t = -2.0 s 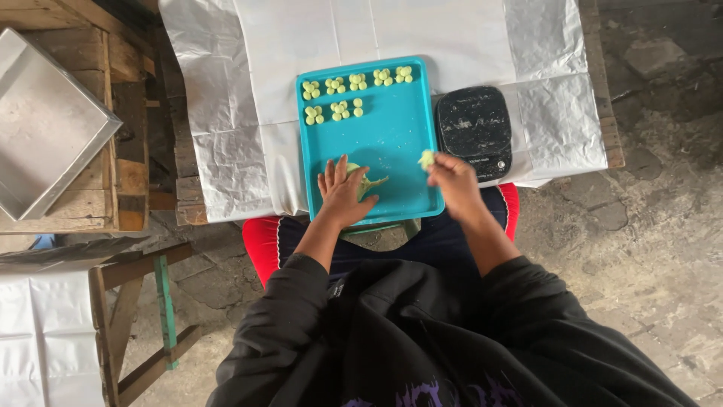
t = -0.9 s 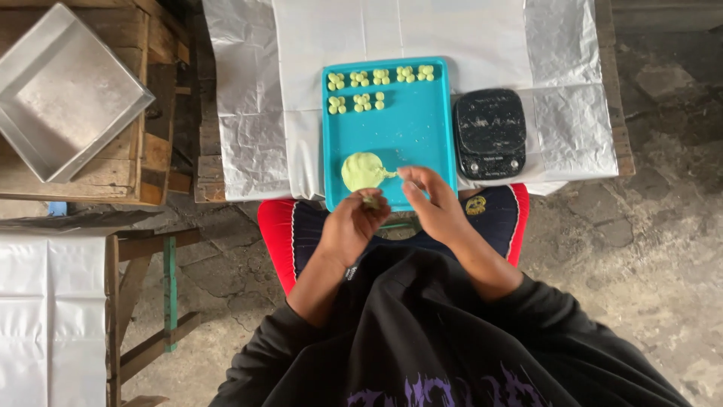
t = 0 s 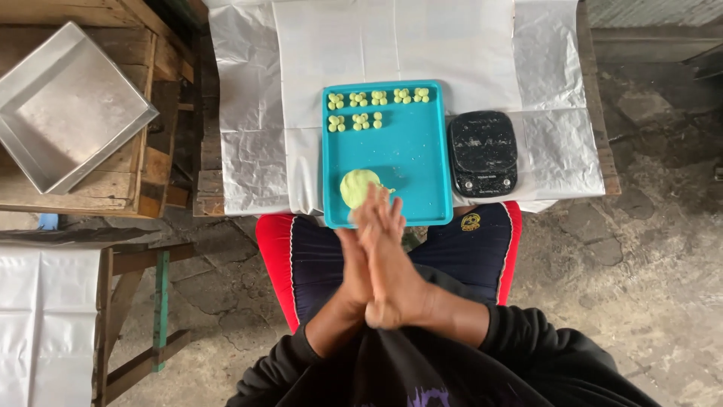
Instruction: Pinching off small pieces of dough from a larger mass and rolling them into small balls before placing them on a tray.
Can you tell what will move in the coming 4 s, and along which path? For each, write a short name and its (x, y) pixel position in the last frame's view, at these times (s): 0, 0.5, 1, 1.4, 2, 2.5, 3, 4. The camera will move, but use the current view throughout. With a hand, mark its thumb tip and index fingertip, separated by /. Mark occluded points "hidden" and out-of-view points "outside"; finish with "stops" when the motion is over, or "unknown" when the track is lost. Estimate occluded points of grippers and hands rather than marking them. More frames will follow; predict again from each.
left hand: (333, 229)/(372, 187) (365, 256)/(388, 204) (350, 243)/(343, 189) (351, 247)/(360, 192) (349, 244)/(358, 181) (357, 235)/(383, 178) (336, 210)/(379, 180) (339, 177)/(407, 165)
right hand: (365, 296)/(369, 212) (396, 274)/(401, 179) (391, 315)/(381, 235) (392, 307)/(391, 228) (383, 300)/(389, 210) (382, 294)/(402, 199) (340, 327)/(331, 242) (380, 229)/(382, 206)

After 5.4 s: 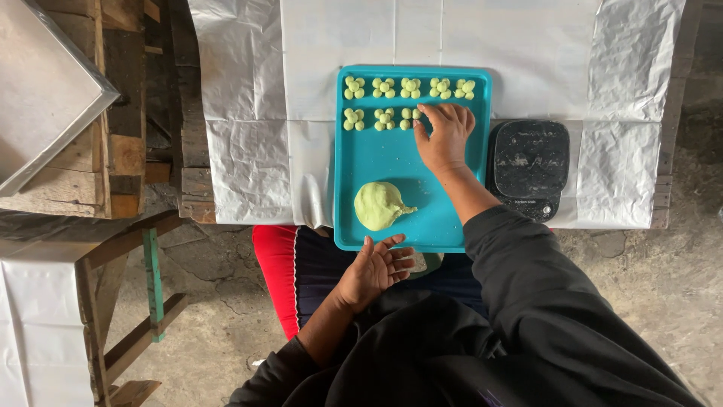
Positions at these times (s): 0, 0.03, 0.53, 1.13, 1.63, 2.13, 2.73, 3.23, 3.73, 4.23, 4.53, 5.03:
small green dough ball: hidden hidden hidden hidden hidden (413, 213) (442, 216) (426, 232) (407, 250) (417, 256) (411, 259) (449, 230)
left hand: (364, 236)/(403, 236) (364, 236)/(403, 236) (366, 236)/(401, 236) (371, 237)/(398, 234) (389, 228)/(392, 183) (396, 213)/(400, 197) (423, 239)/(420, 209) (423, 247)/(431, 233) (408, 253)/(415, 240) (419, 271)/(423, 246) (412, 260)/(418, 248) (421, 270)/(419, 240)
right hand: (416, 121)/(420, 108) (416, 121)/(420, 108) (420, 119)/(423, 109) (422, 124)/(423, 112) (399, 213)/(395, 200) (415, 220)/(410, 212) (450, 232)/(443, 215) (421, 264)/(425, 243) (434, 275)/(444, 233) (427, 278)/(429, 251) (424, 285)/(419, 259) (421, 270)/(421, 259)

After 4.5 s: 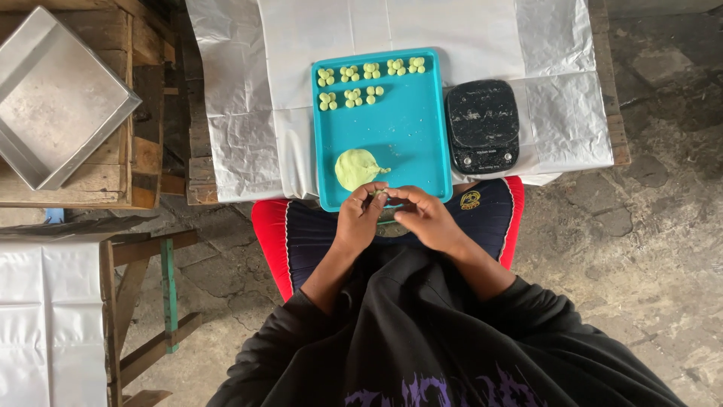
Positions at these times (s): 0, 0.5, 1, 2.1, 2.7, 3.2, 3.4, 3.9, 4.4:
small green dough ball: (380, 194) (413, 170) (444, 147) hidden (375, 214) (376, 217) (377, 218) hidden hidden
left hand: (381, 194)/(386, 185) (391, 204)/(388, 183) (374, 189)/(384, 184) (403, 211)/(411, 193) (340, 189)/(390, 167) (384, 201)/(397, 172) (379, 200)/(389, 172) (386, 204)/(398, 181) (346, 196)/(400, 175)
right hand: (395, 217)/(387, 193) (392, 207)/(388, 193) (437, 154)/(442, 144) (394, 193)/(384, 156) (423, 227)/(379, 160) (392, 260)/(383, 203) (383, 262)/(383, 212) (403, 221)/(404, 175) (361, 246)/(376, 164)

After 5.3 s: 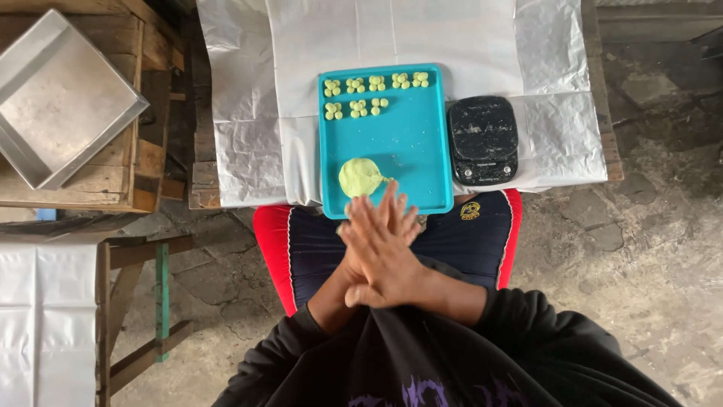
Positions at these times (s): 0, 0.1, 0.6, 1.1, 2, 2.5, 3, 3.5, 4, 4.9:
small green dough ball: hidden hidden hidden hidden (385, 230) (385, 230) (383, 209) (380, 202) stops
left hand: (350, 205)/(389, 186) (360, 190)/(408, 183) (335, 195)/(382, 173) (345, 191)/(398, 176) (330, 183)/(384, 158) (345, 181)/(409, 172) (342, 167)/(400, 157) (349, 163)/(396, 159) (346, 167)/(394, 161) (346, 170)/(411, 153)
right hand: (344, 307)/(341, 225) (361, 250)/(368, 178) (360, 271)/(369, 199) (345, 296)/(343, 211) (364, 247)/(381, 176) (366, 253)/(379, 170) (378, 219)/(380, 201) (389, 187)/(395, 175) (409, 168)/(418, 150) (350, 221)/(361, 154)

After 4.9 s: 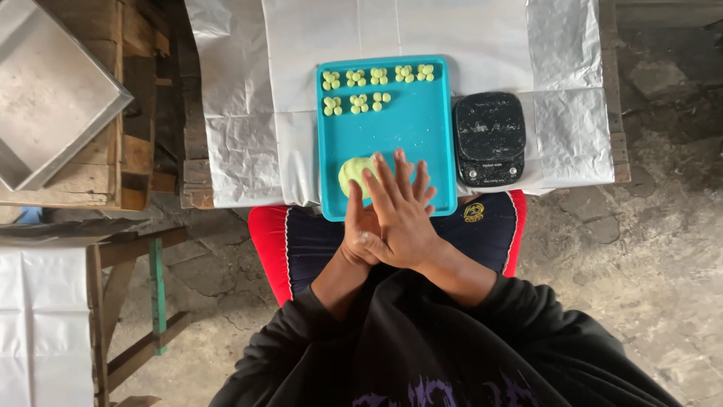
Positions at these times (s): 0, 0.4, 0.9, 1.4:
small green dough ball: (381, 213) (379, 211) (391, 174) (388, 111)
left hand: (348, 183)/(417, 164) (339, 173)/(399, 160) (344, 167)/(389, 161) (351, 199)/(391, 200)
right hand: (353, 239)/(365, 169) (388, 223)/(391, 201) (390, 182)/(388, 169) (386, 116)/(389, 102)

